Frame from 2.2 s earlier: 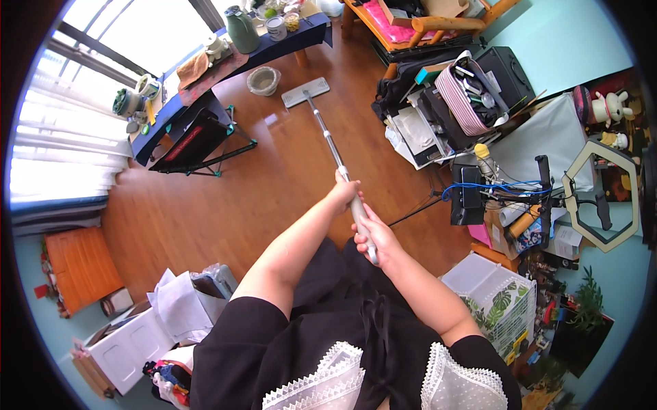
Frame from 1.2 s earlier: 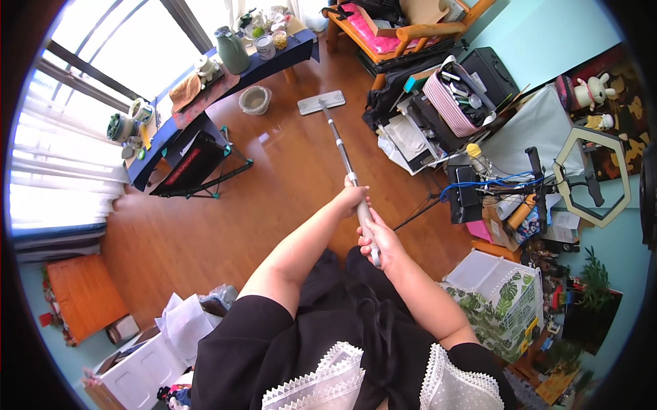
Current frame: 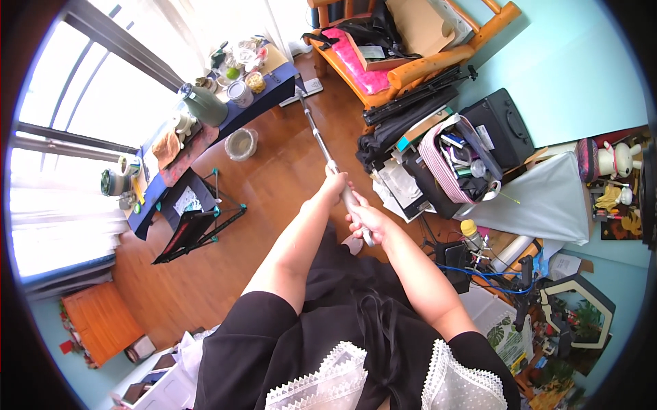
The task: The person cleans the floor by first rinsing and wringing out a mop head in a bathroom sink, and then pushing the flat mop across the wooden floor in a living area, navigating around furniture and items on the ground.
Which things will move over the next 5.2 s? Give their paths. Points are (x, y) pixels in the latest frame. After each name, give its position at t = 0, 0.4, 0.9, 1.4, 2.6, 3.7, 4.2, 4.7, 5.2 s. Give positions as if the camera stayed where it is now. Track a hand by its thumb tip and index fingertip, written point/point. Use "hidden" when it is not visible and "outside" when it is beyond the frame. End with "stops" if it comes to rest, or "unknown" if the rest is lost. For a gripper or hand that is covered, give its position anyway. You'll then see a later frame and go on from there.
flat mop with grey handle: (322, 147) (311, 116) (307, 89) (307, 102) (337, 153) (313, 183) (264, 192) (248, 196) (289, 156)
left hand: (346, 174)/(337, 169) (336, 150)/(331, 150) (329, 118)/(327, 121) (331, 129)/(328, 130) (365, 191)/(361, 187) (312, 212)/(327, 219) (251, 262)/(252, 238) (219, 260)/(225, 239) (263, 228)/(265, 204)
right hand: (350, 203)/(352, 194) (333, 169)/(337, 162) (321, 127)/(325, 124) (325, 143)/(331, 137) (362, 221)/(364, 207) (321, 216)/(307, 230) (271, 213)/(264, 206) (252, 217)/(249, 214) (287, 185)/(287, 182)

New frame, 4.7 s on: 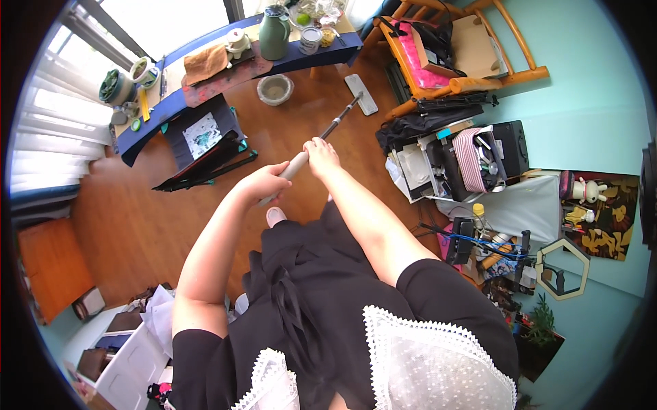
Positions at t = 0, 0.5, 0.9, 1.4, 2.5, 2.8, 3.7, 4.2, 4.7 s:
flat mop with grey handle: (330, 129) (369, 108) (366, 102) (330, 112) (342, 96) (322, 105) (356, 90) (344, 108) (342, 111)
left hand: (290, 185)/(293, 166) (342, 163)/(340, 143) (336, 151)/(330, 135) (287, 177)/(283, 157) (315, 151)/(308, 140) (276, 167)/(274, 151) (332, 132)/(328, 124) (302, 162)/(301, 149) (294, 156)/(295, 140)
right hand: (310, 154)/(308, 150) (349, 135)/(348, 132) (340, 127)/(338, 124) (300, 148)/(298, 141) (319, 131)/(316, 126) (293, 144)/(292, 136) (337, 116)/(335, 113) (315, 141)/(315, 135) (312, 139)/(312, 136)

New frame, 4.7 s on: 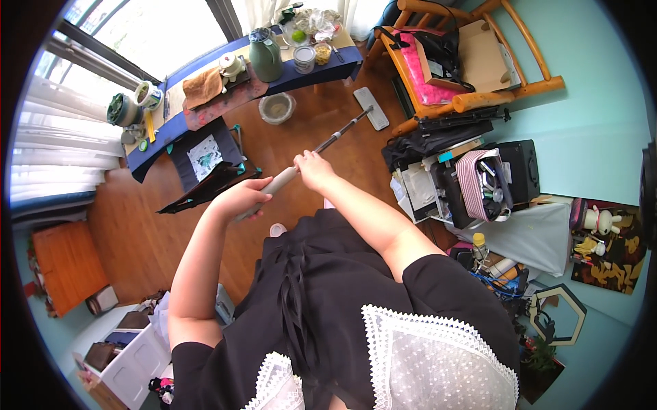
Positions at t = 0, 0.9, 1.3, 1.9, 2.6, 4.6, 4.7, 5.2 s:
flat mop with grey handle: (326, 143) (334, 145) (273, 182) (317, 159) (334, 182) (324, 254) (299, 277) (268, 298)
left hand: (270, 198)/(275, 179) (285, 205)/(285, 187) (216, 249)/(220, 229) (291, 220)/(290, 204) (317, 254)/(306, 236) (294, 328)/(290, 304) (263, 346)/(259, 323) (226, 351)/(227, 331)
right hand: (300, 170)/(301, 166) (311, 170)/(309, 166) (255, 211)/(254, 204) (310, 180)/(309, 179) (322, 201)/(320, 200) (306, 267)/(305, 263) (278, 288)/(279, 279) (252, 300)/(252, 293)

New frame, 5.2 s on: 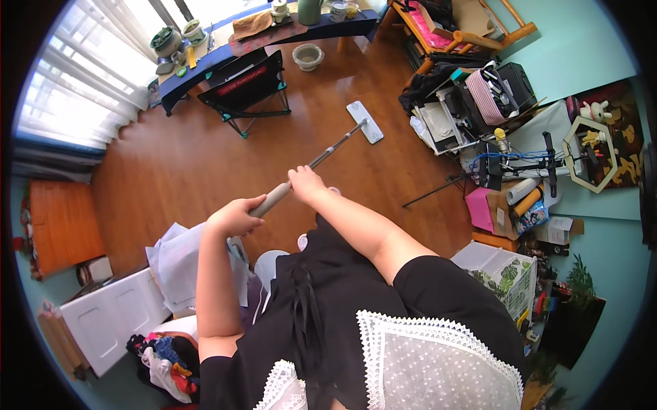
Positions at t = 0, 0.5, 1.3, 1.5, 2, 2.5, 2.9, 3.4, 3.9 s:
flat mop with grey handle: (321, 158) (356, 119) (292, 99) (299, 99) (368, 117) (373, 123) (331, 117) (380, 137) (422, 156)
left hand: (262, 224)/(267, 197) (308, 167)/(313, 145) (197, 94)/(221, 85) (208, 93)/(231, 85) (300, 126)/(313, 116) (303, 134)/(320, 122) (237, 96)/(263, 91) (305, 119)/(323, 114) (368, 160)/(376, 150)
right hand: (293, 188)/(294, 180) (331, 144)/(331, 142) (253, 110)/(260, 109) (264, 109)/(268, 108) (335, 136)/(337, 130) (338, 140)/(343, 133) (291, 118)/(294, 118) (343, 138)/(344, 137) (392, 158)/(394, 158)

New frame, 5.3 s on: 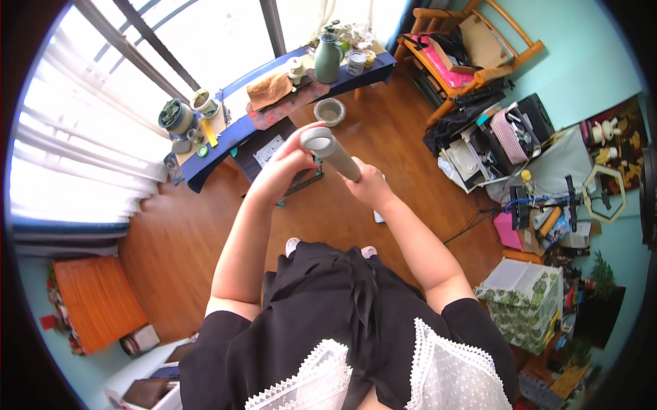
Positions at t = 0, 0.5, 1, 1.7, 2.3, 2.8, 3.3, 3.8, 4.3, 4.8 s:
flat mop with grey handle: (347, 167) (285, 188) (246, 184) (268, 210) (278, 208) (320, 191) (337, 165) (348, 158) (360, 197) (341, 237)
black folding camp chair: (271, 156) (271, 156) (271, 156) (277, 165) (315, 166) (359, 156) (380, 140) (385, 131) stops
left hand: (312, 159)/(323, 127) (305, 184)/(298, 188) (261, 177)/(261, 182) (281, 188)/(285, 201) (299, 191)/(300, 204) (338, 176)/(339, 187) (357, 150)/(359, 160) (365, 146)/(367, 155) (399, 198)/(380, 180) (372, 308)/(377, 286)
right hand: (345, 174)/(351, 171) (293, 211)/(292, 187) (323, 161)/(324, 156) (315, 146)/(314, 151) (362, 162)/(361, 165) (415, 149)/(412, 149) (437, 132)/(435, 135) (388, 157)/(386, 144) (357, 200)/(351, 194) (347, 235)/(341, 230)

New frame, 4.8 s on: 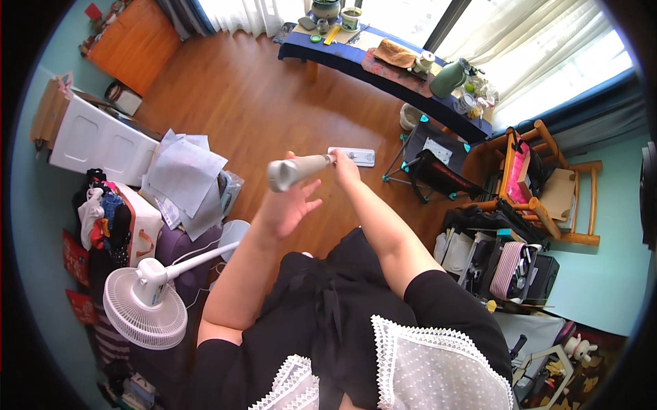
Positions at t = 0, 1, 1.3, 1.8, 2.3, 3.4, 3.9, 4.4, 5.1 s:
flat mop with grey handle: (326, 160) (345, 160) (366, 134) (387, 115) (369, 118) (380, 131) (373, 127) (329, 155) (338, 149)
left hand: (287, 162)/(310, 165) (331, 194)/(333, 185) (360, 167)/(356, 159) (390, 149)/(378, 142) (361, 161)/(348, 150) (358, 176)/(351, 160) (361, 172)/(352, 162) (312, 218)/(310, 207) (341, 191)/(330, 179)
right hand: (332, 163)/(332, 157) (344, 162)/(341, 159) (364, 151)/(353, 135) (383, 135)/(378, 127) (360, 144)/(358, 135) (366, 155)/(364, 148) (366, 153)/(363, 145) (324, 185)/(320, 179) (330, 169)/(340, 159)

